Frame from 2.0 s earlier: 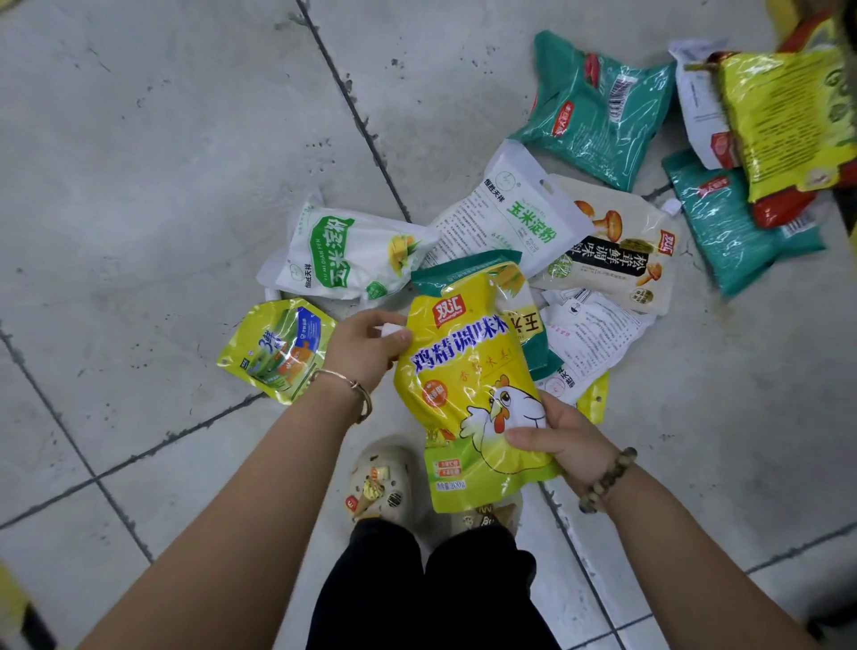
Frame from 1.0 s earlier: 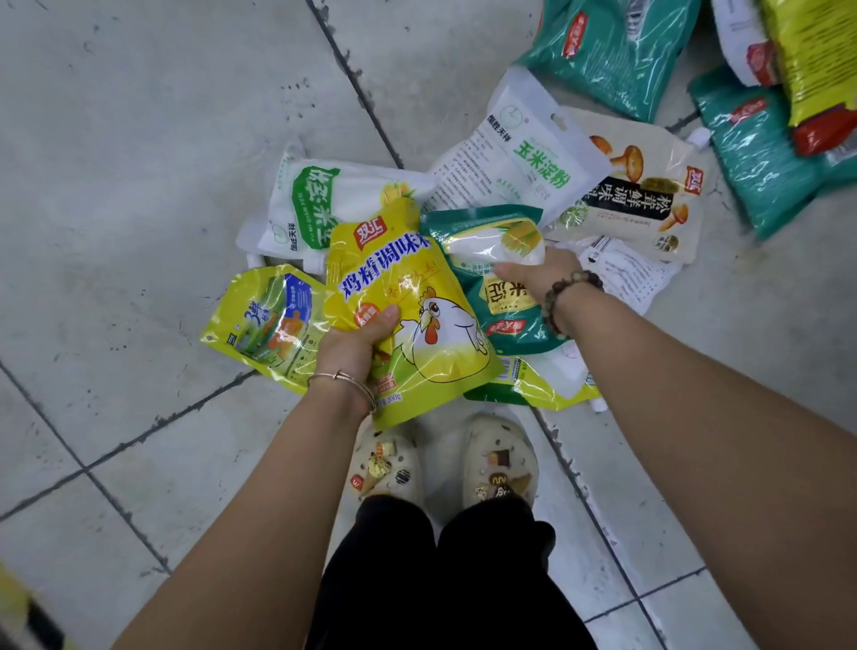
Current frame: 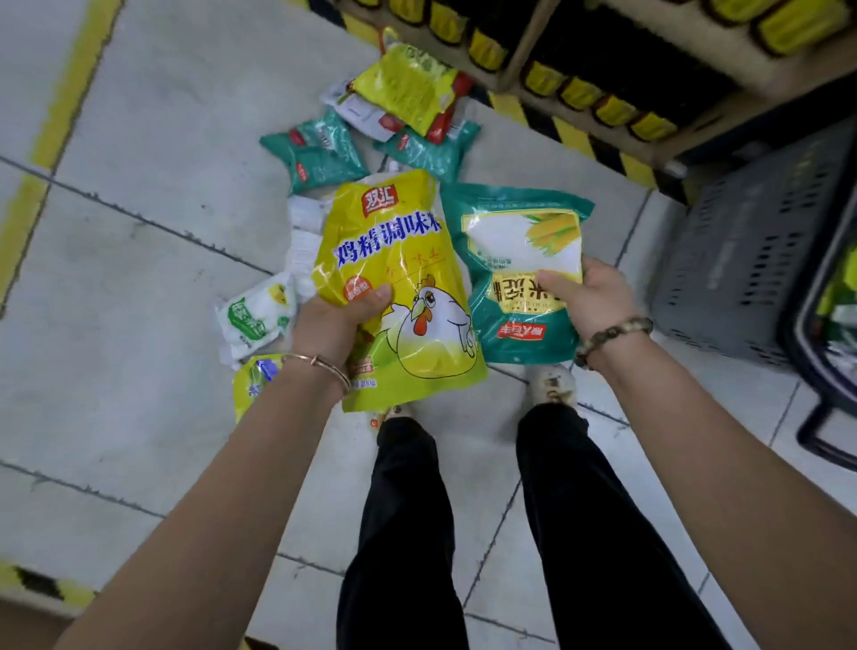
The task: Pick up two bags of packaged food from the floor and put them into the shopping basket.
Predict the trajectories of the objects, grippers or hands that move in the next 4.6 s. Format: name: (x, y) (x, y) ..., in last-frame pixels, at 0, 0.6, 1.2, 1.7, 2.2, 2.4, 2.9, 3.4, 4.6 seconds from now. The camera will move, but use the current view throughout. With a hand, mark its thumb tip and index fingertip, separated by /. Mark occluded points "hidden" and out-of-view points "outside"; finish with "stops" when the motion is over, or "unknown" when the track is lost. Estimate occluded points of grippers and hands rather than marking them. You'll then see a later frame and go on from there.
yellow chicken seasoning pouch: (399, 288) outside outside outside outside outside stops
teal corn starch bag: (520, 273) outside outside outside outside outside stops
white starch bag with pink lettering: (400, 270) (400, 270) (400, 270) (400, 270) (400, 270) (400, 270) (400, 270) (400, 270) (398, 301)
left hand: (406, 294)/(385, 275) outside outside outside outside outside (745, 218)/(724, 185) (423, 316)/(398, 296) (374, 292)/(380, 299)
right hand: (537, 273)/(538, 266) outside outside outside outside outside (834, 215)/(841, 178) (534, 261)/(534, 237) (403, 299)/(399, 290)

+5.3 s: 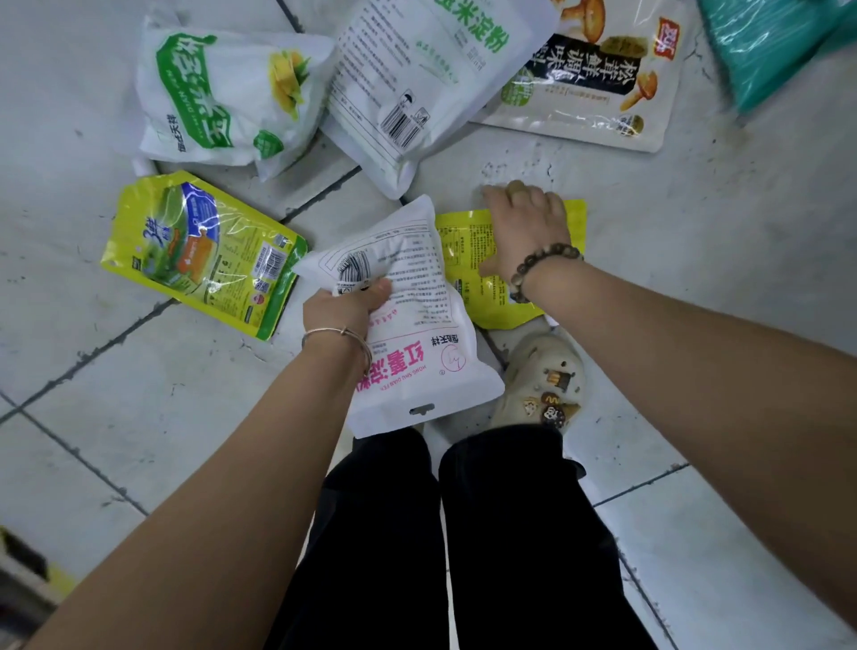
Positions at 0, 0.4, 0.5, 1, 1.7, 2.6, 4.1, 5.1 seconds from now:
white starch bag with pink lettering: (402, 319) (404, 288) (401, 278) (607, 288) outside outside outside outside
yellow pouch with dark green base: (498, 261) (508, 247) (524, 218) outside outside outside outside outside
left hand: (392, 282)/(375, 275) (394, 257)/(375, 247) (397, 246)/(377, 233) (675, 215)/(654, 217) unknown
right hand: (476, 267)/(490, 194) (501, 232)/(520, 229) (530, 213)/(551, 221) outside unknown

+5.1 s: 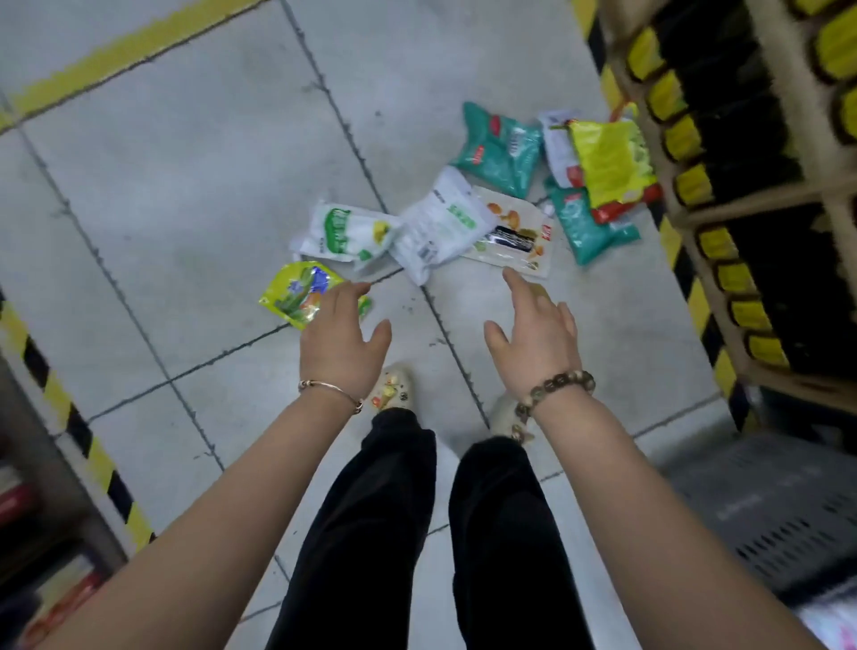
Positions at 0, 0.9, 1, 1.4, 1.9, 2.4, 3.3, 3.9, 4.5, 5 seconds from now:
yellow-green pouch with blue and orange label: (305, 295) (312, 303) (315, 304) (307, 297) (287, 274) (237, 224) hidden outside outside outside
white corn starch bag with green banner: (348, 233) (334, 233) (339, 234) (345, 242) (365, 218) (438, 201) outside outside outside outside
left hand: (380, 320)/(365, 285) (315, 313)/(295, 333) (313, 303)/(293, 336) (307, 291)/(299, 319) (284, 274)/(267, 275) (225, 226)/(194, 201) unknown
right hand: (490, 316)/(508, 262) (347, 230)/(356, 203) (346, 228)/(361, 202) (346, 244)/(355, 237) (366, 227)/(371, 213) (431, 209)/(464, 181) unknown

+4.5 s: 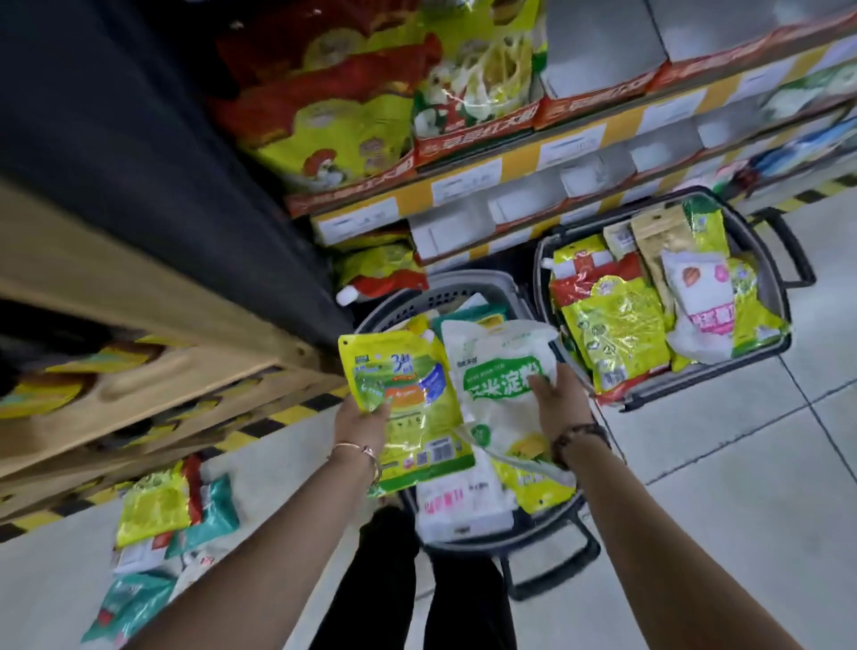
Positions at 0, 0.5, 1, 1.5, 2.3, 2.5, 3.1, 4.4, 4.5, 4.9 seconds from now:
yellow-green pouch with blue and orange label: (404, 405) (418, 382) (416, 375) stops
white corn starch bag with green banner: (506, 391) (492, 359) stops
beige mushroom seasoning pouch: (198, 570) (198, 570) (198, 570) (198, 570) (198, 570) (198, 570) (198, 570) (213, 590) (216, 590) (186, 583)
left hand: (390, 398)/(381, 390) (399, 386)/(371, 371) (435, 411)/(419, 379) (416, 419)/(403, 387) outside outside outside outside outside outside
right hand: (529, 371)/(541, 364) (511, 362)/(524, 344) (479, 394)/(485, 367) (497, 406)/(506, 377) outside/(272, 626) outside outside (205, 584)/(191, 562) (206, 587)/(201, 562) (185, 580)/(184, 565)

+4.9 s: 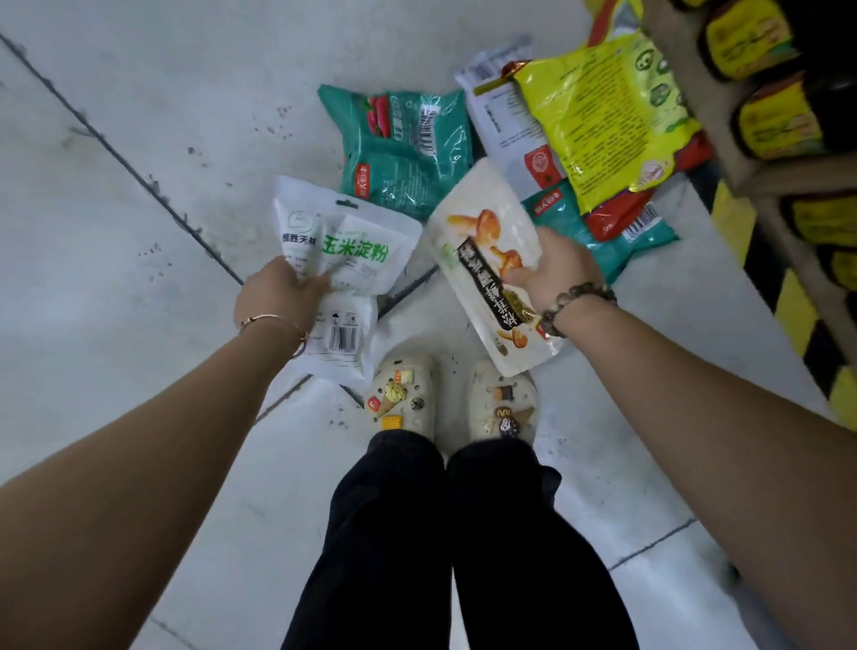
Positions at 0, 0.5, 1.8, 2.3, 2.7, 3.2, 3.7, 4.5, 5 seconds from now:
white corn starch bag with green lettering: (337, 275) (466, 317) outside outside outside outside stops
beige mushroom seasoning pouch: (495, 272) (713, 388) outside outside outside outside stops
large yellow bag with red edges: (609, 121) (609, 121) (609, 121) (609, 121) (609, 121) (609, 121) (609, 121) (609, 121) (589, 132)
left hand: (335, 265)/(299, 285) (459, 272)/(416, 284) outside outside outside outside outside (473, 192)/(446, 157) (500, 116)/(474, 136)
right hand: (502, 269)/(518, 249) (736, 404)/(772, 399) outside outside outside outside outside (616, 235)/(636, 203) (620, 114)/(677, 78)

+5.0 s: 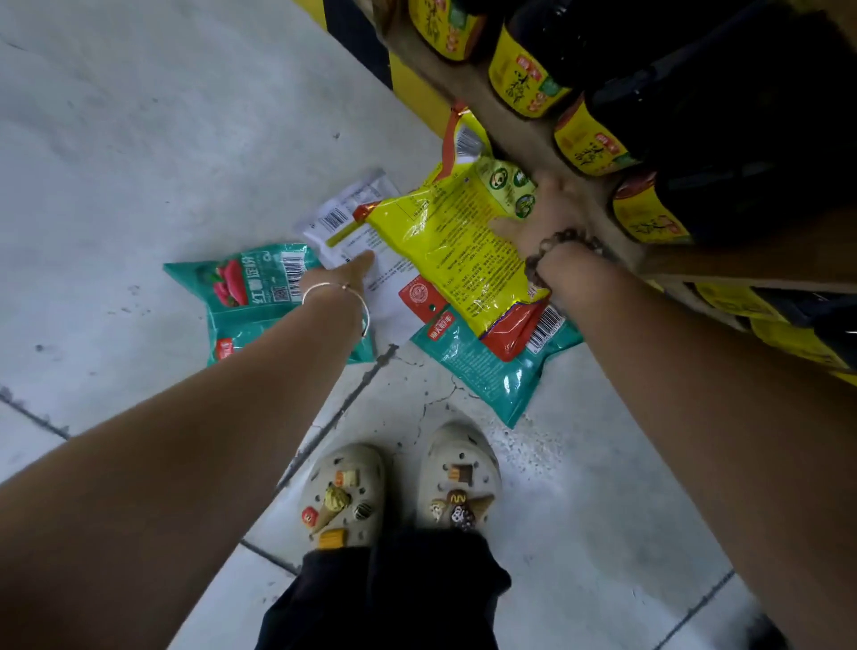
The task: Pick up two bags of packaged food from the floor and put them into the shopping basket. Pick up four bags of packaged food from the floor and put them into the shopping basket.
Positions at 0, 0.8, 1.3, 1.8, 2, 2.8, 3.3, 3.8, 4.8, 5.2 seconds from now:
white pouch with red label: (375, 261) (342, 285) (373, 373) outside outside hidden outside outside hidden hidden
large yellow bag with red edges: (469, 241) (464, 257) (598, 417) outside outside hidden outside outside hidden hidden
left hand: (368, 250)/(350, 269) (339, 262)/(319, 278) (361, 339)/(350, 334) (681, 610)/(706, 605) outside unknown
right hand: (492, 222)/(541, 176) (501, 252)/(516, 241) (645, 432)/(647, 412) outside outside unknown

